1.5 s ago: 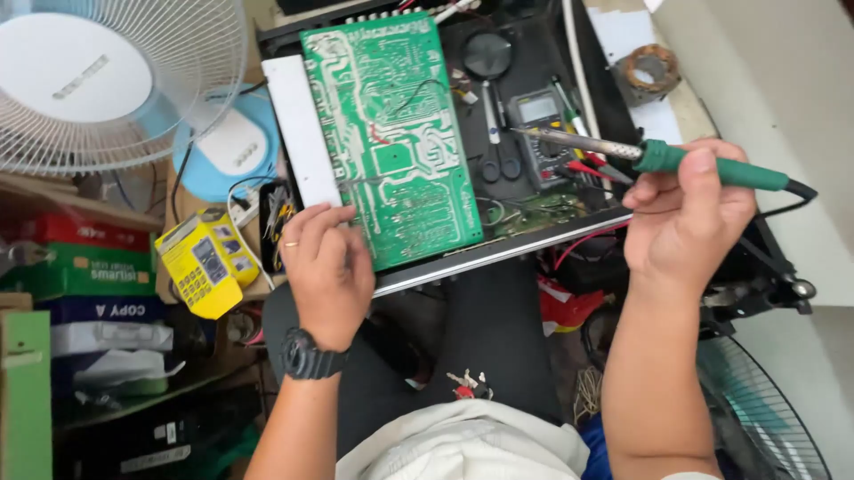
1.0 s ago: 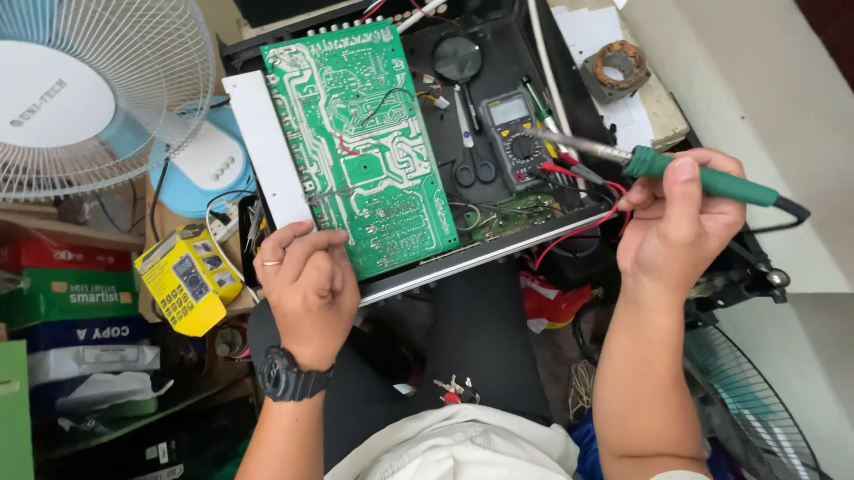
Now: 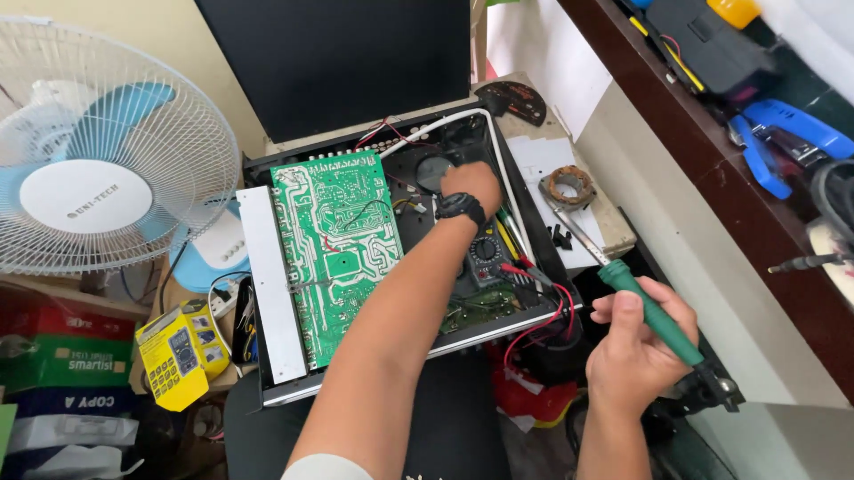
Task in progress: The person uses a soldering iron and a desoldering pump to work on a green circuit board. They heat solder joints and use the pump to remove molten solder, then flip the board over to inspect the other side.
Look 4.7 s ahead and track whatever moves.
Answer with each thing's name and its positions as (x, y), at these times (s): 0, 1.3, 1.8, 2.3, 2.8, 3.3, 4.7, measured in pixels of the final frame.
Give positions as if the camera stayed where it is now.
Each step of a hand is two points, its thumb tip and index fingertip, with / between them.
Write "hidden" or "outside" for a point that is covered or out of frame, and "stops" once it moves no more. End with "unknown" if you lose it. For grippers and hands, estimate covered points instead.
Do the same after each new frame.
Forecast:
green-handled soldering iron: (615, 275) (458, 300) (453, 308) (446, 310) (449, 314) (445, 315) (435, 275)
green and silver desoldering pump: (504, 216) (204, 302) (258, 275) (204, 304) (203, 303) (211, 311) (240, 321)
left hand: (482, 185)/(484, 195) (149, 248)/(207, 260) (239, 236)/(243, 236) (170, 259)/(185, 257) (210, 296)/(207, 259) (181, 299)/(234, 280) (252, 318)/(252, 302)
right hand: (630, 291)/(641, 282) (473, 291)/(483, 284) (467, 302)/(479, 299) (462, 305)/(473, 303) (465, 311)/(473, 319) (461, 313)/(468, 317) (445, 259)/(454, 264)

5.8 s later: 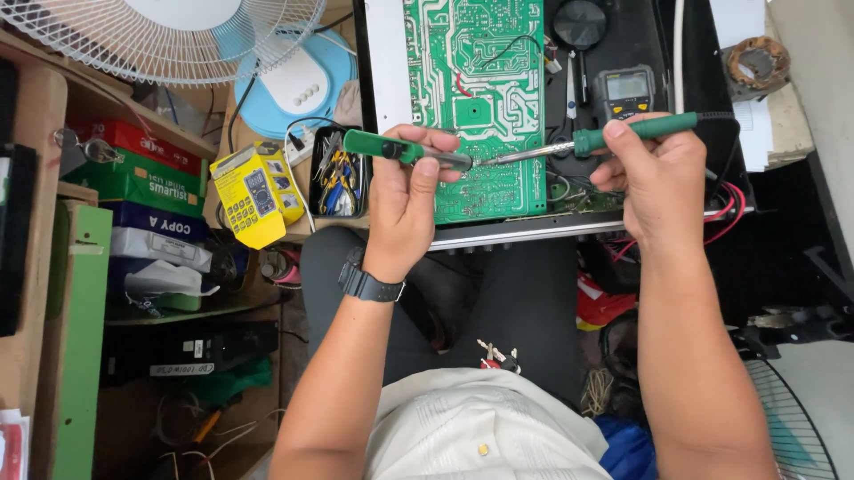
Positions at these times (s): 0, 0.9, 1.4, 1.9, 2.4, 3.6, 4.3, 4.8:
green-handled soldering iron: (588, 141) (588, 141) (587, 140) (585, 141) (588, 139) (587, 141) (607, 137) (609, 143)
green and silver desoldering pump: (411, 152) (419, 156) (421, 156) (423, 160) (424, 161) (452, 182) (420, 166) (381, 125)
left hand: (430, 161)/(428, 139) (437, 164)/(437, 140) (440, 166)/(442, 143) (442, 167)/(445, 147) (442, 168)/(449, 148) (469, 190)/(472, 167) (438, 171)/(436, 151) (304, 95)/(390, 123)
right hand: (612, 122)/(616, 129) (612, 122)/(615, 127) (612, 123)/(614, 128) (610, 123)/(614, 128) (612, 122)/(615, 128) (610, 124)/(616, 130) (633, 118)/(637, 129) (634, 126)/(637, 134)

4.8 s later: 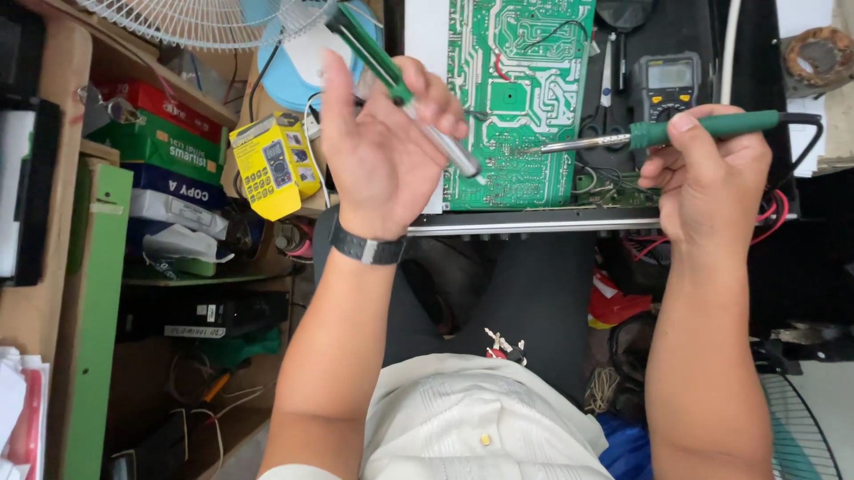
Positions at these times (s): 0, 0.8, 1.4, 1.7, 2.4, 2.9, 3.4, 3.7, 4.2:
green-handled soldering iron: (647, 135) (652, 129) (655, 129) (648, 131) (631, 133) stops
green and silver desoldering pump: (407, 99) (395, 173) (392, 145) (411, 121) (434, 108) (425, 113) (426, 114) (433, 117) (443, 121)
left hand: (328, 61)/(416, 97) (374, 133)/(409, 167) (374, 112)/(411, 134) (365, 73)/(439, 96) (461, 118)/(451, 92) (450, 120)/(442, 95) (450, 122)/(443, 98) (458, 127)/(453, 103) (461, 134)/(461, 109)
right hand: (676, 117)/(679, 126) (682, 112)/(686, 122) (683, 112)/(688, 121) (678, 113)/(682, 121) (657, 115)/(663, 119) stops

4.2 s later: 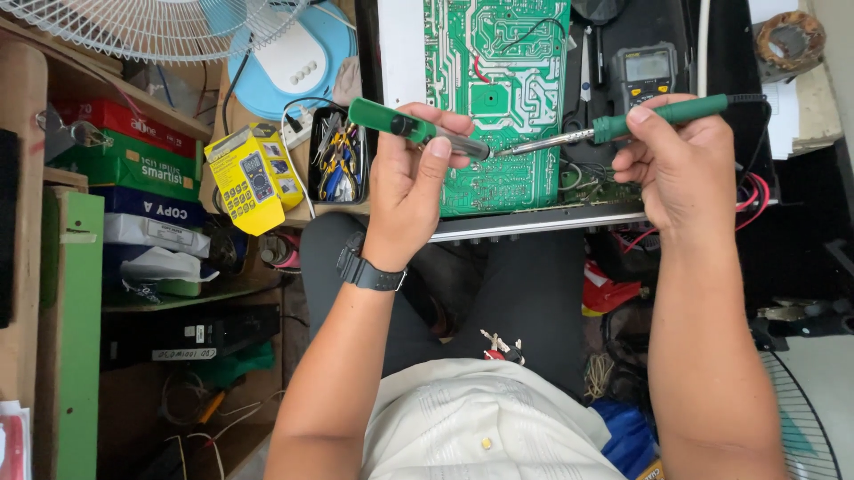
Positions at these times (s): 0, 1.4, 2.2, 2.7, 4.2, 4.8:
green and silver desoldering pump: (422, 131) (438, 141) (465, 175) (405, 142) (382, 136) (401, 138)
left hand: (441, 142)/(439, 117) (459, 154)/(460, 127) (484, 179)/(490, 156) (420, 148)/(418, 127) (384, 139)/(389, 120) (416, 146)/(413, 122)

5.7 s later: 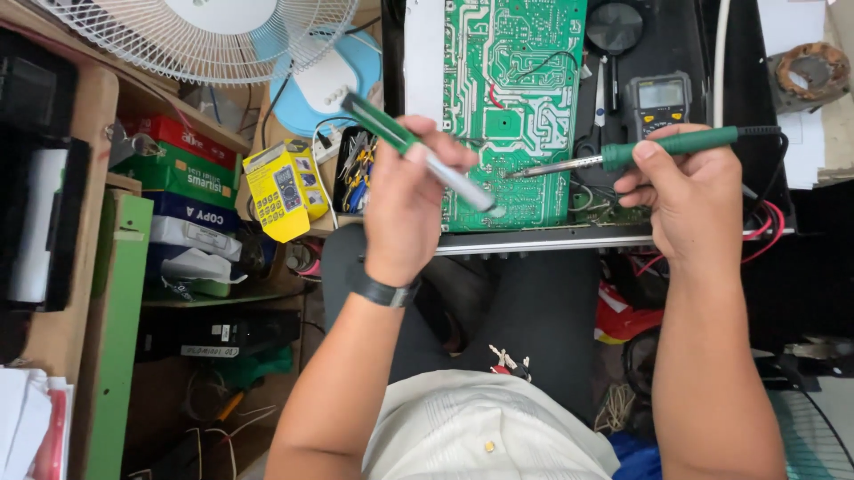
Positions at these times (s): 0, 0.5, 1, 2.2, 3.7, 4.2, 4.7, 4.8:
green-handled soldering iron: (618, 156) (617, 157) (617, 157) (617, 157) (617, 157) (617, 157) (665, 151) (667, 152)
green and silver desoldering pump: (422, 155) (387, 171) (434, 120) (451, 159) (456, 162) (462, 165) (480, 188) (475, 187)
left hand: (421, 151)/(430, 130) (329, 125)/(396, 197) (457, 127)/(457, 81) (466, 167)/(473, 149) (472, 173)/(477, 151) (481, 178)/(487, 158) (500, 192)/(507, 173) (495, 194)/(505, 174)
right hand: (642, 142)/(647, 141) (642, 141)/(647, 140) (642, 142)/(647, 141) (642, 144)/(647, 141) (643, 143)/(647, 141) (643, 144)/(647, 141) (698, 141)/(700, 141) (700, 143)/(705, 142)

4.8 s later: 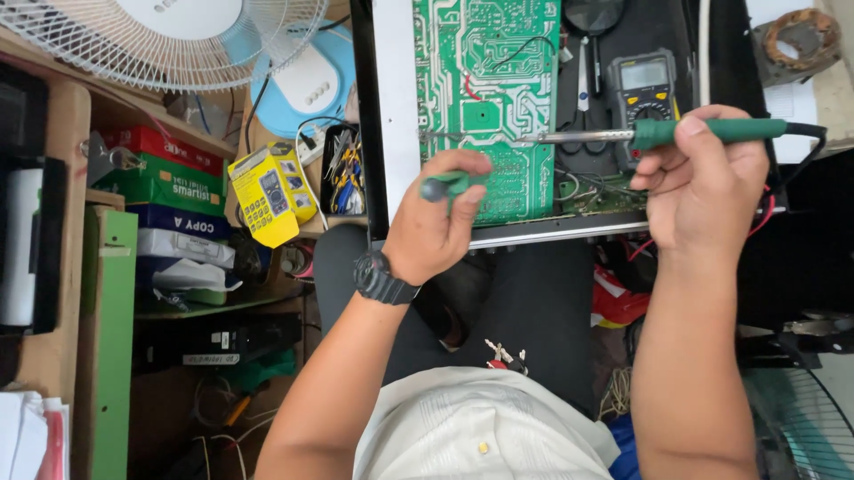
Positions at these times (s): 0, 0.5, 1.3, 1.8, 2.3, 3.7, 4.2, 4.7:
green-handled soldering iron: (653, 133) (633, 143) (619, 149) (621, 151) (616, 150) (604, 146) (614, 142) (605, 148)
green and silver desoldering pump: (454, 183) (344, 145) (358, 172) (360, 178) (360, 177) (359, 177) (363, 177) (365, 172)
left hand: (474, 189)/(485, 167) (337, 143)/(356, 132) (369, 174)/(372, 156) (384, 180)/(374, 161) (383, 178)/(372, 159) (385, 175)/(374, 159) (388, 177)/(375, 159) (393, 168)/(376, 157)
right hand: (686, 122)/(691, 120) (663, 131)/(670, 126) (642, 135)/(653, 131) (644, 136)/(654, 132) (638, 133)/(648, 130) (626, 131)/(636, 125) (640, 129)/(648, 127) (630, 131)/(638, 126)

